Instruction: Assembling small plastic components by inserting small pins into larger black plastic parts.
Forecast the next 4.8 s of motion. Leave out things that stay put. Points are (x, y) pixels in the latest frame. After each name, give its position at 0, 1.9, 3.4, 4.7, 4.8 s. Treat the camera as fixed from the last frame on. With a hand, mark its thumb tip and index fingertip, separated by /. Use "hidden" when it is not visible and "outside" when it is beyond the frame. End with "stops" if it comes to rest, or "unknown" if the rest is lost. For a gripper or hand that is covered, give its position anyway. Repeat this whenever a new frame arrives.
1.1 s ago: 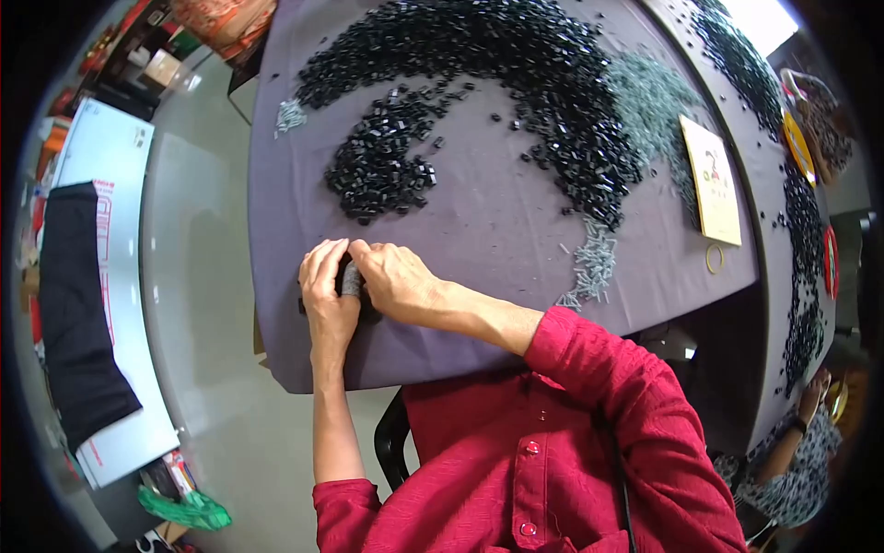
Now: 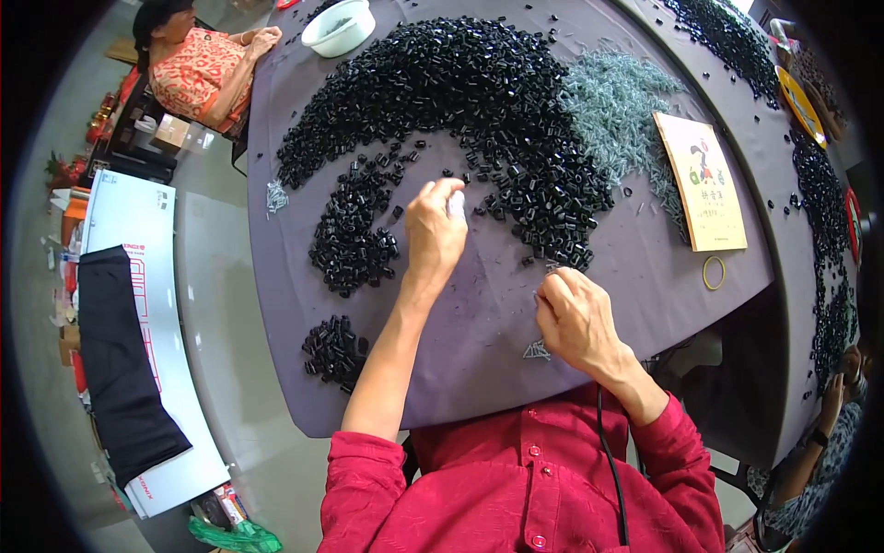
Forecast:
black plastic shell: hidden hidden (413, 202) (497, 304) (495, 305)
left hand: (456, 194)/(458, 183) (482, 316)/(490, 304) (474, 313)/(475, 300) (491, 310)/(496, 298) (489, 310)/(494, 297)
right hand: (544, 302)/(549, 298) (503, 317)/(500, 299) (425, 197)/(416, 191) (507, 307)/(500, 299) (506, 307)/(498, 298)

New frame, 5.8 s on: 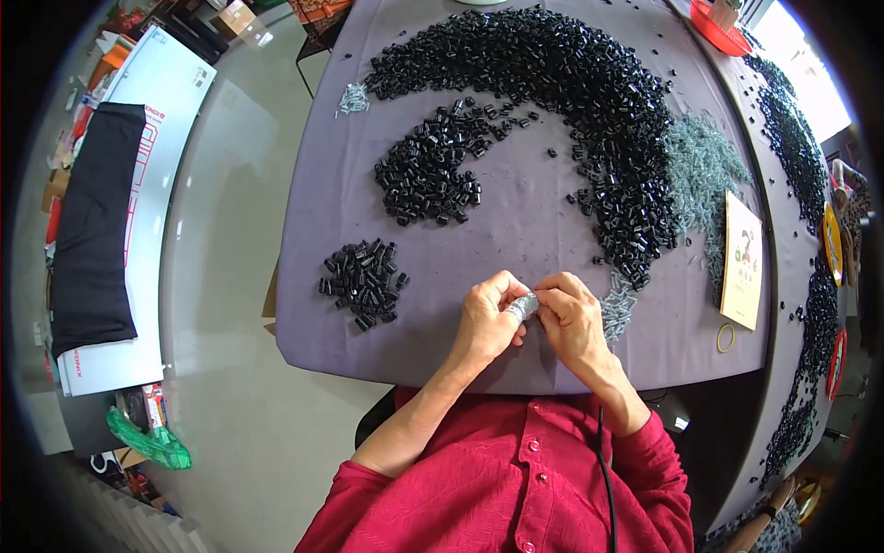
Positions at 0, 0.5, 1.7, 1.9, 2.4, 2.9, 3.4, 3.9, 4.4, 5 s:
small black plastic insert: hidden hidden hidden hidden hidden hidden (510, 267) (551, 292) (557, 299) (527, 280)
small grey pin: hidden hidden hidden hidden hidden hidden hidden (558, 295) (563, 300) (534, 281)
left hand: (527, 299)/(527, 300) (522, 303)/(523, 305) (435, 293)/(437, 270) (520, 289)/(533, 268) (576, 268)/(589, 259) (489, 265)/(505, 252) (496, 272)/(507, 264) (544, 292)/(549, 286) (549, 298)/(553, 294) (520, 279)/(527, 270)
right hand: (543, 307)/(540, 297) (542, 310)/(542, 309) (615, 287)/(617, 283) (610, 286)/(615, 285) (609, 294)/(607, 289) (614, 295)/(611, 285) (606, 285)/(597, 271) (571, 300)/(574, 282) (570, 300)/(569, 290) (544, 285)/(536, 270)

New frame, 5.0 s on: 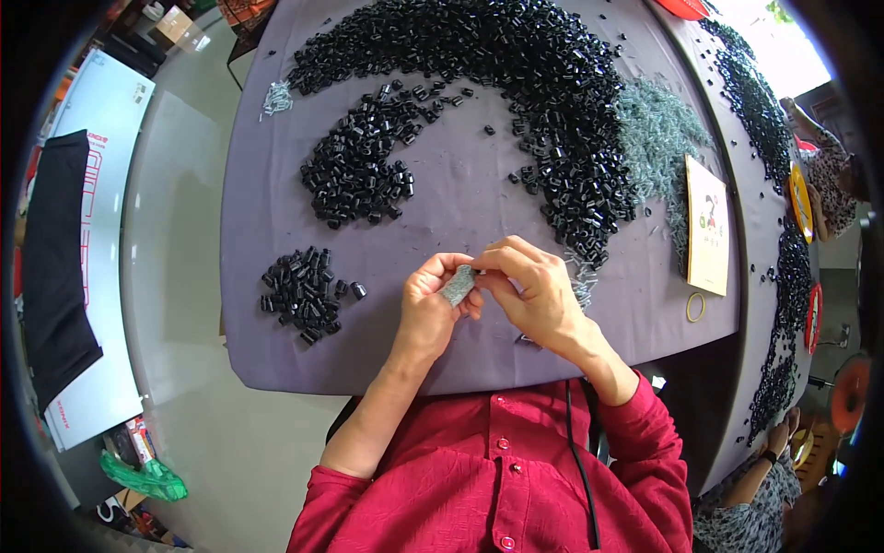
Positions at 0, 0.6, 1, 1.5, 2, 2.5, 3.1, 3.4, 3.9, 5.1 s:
small black plastic insert: (474, 271) (449, 265) (456, 263) (455, 264) (482, 274) (484, 273) hidden hidden hidden hidden
black plastic shell: hidden hidden (419, 187) (483, 244) (491, 271) (490, 271) hidden hidden hidden hidden
small grey pin: (481, 272) (456, 264) (463, 261) (462, 263) hidden hidden hidden hidden hidden hidden
left hand: (466, 271)/(472, 260) (441, 275)/(444, 260) (446, 272)/(450, 258) (448, 273)/(451, 258) (472, 281)/(476, 267) (473, 281)/(483, 270) (480, 282)/(482, 280) (483, 282)/(483, 285) (482, 282)/(483, 281) (335, 265)/(335, 255)
right hand: (492, 276)/(481, 262) (437, 190)/(434, 178) (430, 190)/(421, 178) (479, 249)/(482, 237) (493, 274)/(498, 267) (490, 279)/(493, 271) (498, 297)/(485, 275) (500, 293)/(492, 281) (504, 290)/(502, 284) (559, 268)/(559, 261)

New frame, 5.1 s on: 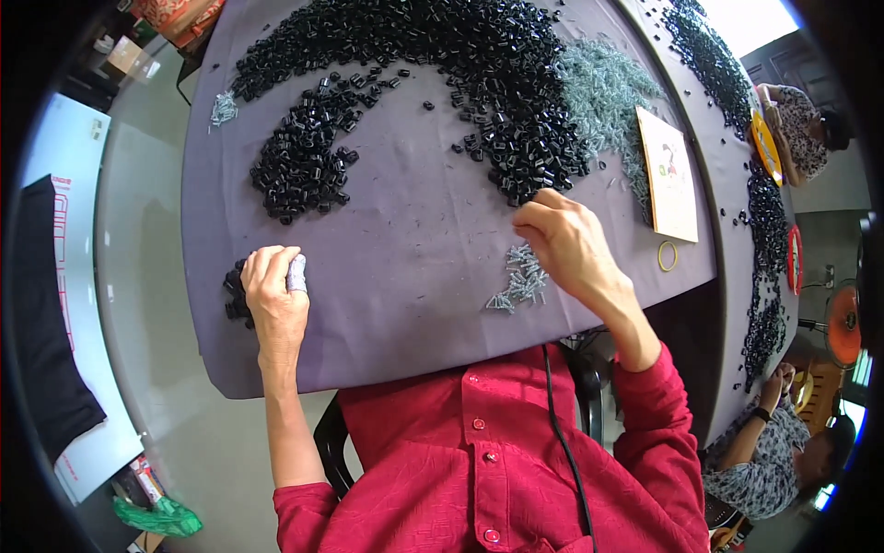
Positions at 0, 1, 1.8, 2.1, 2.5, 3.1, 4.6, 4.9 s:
left hand: (298, 258)/(296, 248) (356, 144)/(358, 134) (377, 107)/(377, 94) (369, 130)/(370, 107) (377, 125)/(372, 115) (379, 118)/(379, 110) (449, 260)/(452, 251) (445, 258)/(450, 250)
right hand: (522, 231)/(521, 224) (505, 249)/(504, 244) (515, 248)/(504, 229) (520, 247)/(509, 229) (522, 246)/(508, 232) (505, 259)/(494, 247) (474, 259)/(465, 248) (461, 257)/(461, 246)

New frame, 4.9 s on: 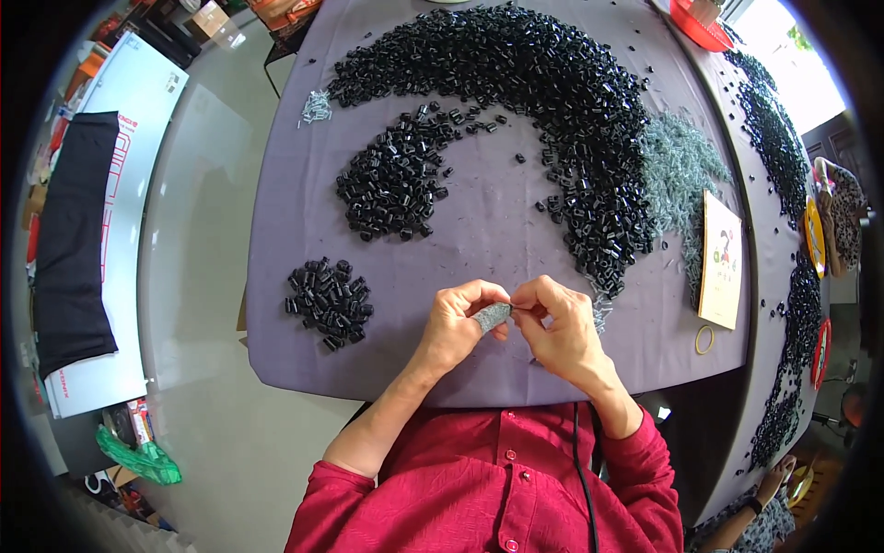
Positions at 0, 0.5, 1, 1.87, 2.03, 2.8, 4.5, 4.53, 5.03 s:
small black plastic insert: (510, 307) (493, 303) (455, 270) (474, 270) (486, 273) hidden hidden hidden hidden
small grey pin: (514, 307) (497, 303) (462, 267) (479, 268) (492, 271) hidden hidden hidden hidden
left hand: (502, 307)/(508, 301) (480, 300)/(492, 293) (446, 273)/(448, 263) (463, 274)/(466, 262) (474, 278)/(478, 264) (477, 296)/(490, 284) (495, 322)/(496, 325) (494, 322)/(496, 326) (486, 319)/(496, 313)
right hand: (518, 311)/(521, 301) (501, 304)/(501, 293) (472, 190)/(465, 182) (497, 264)/(492, 244) (506, 274)/(502, 252) (500, 299)/(492, 287) (509, 335)/(512, 326) (509, 335)/(513, 326) (587, 327)/(588, 320)

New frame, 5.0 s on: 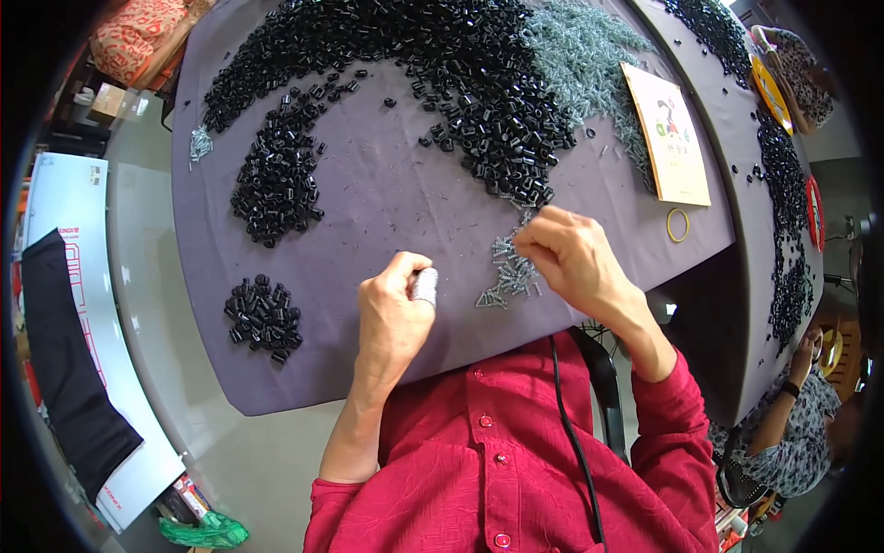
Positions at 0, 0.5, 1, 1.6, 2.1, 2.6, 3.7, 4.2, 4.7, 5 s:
small black plastic insert: hidden hidden hidden (433, 142) hidden hidden (451, 265) (388, 252) (388, 251) (379, 249)
small grey pin: hidden hidden hidden hidden (467, 255) (468, 261) (454, 262) (395, 248) (393, 247) (385, 244)
left hand: (417, 278)/(425, 268) (322, 293)/(322, 286) (327, 286)/(322, 284) (427, 148)/(425, 134) (403, 157)/(393, 148) (393, 168)/(392, 162) (438, 270)/(447, 257) (383, 260)/(384, 250) (382, 261)/(381, 250) (377, 258)/(375, 245)
right hand: (526, 251)/(523, 242) (494, 307)/(497, 298) (495, 304)/(490, 296) (482, 284)/(486, 273) (489, 264)/(479, 253) (488, 268)/(480, 261) (463, 262)/(451, 249) (393, 212)/(391, 196) (330, 159)/(319, 156) (350, 159)/(349, 154)

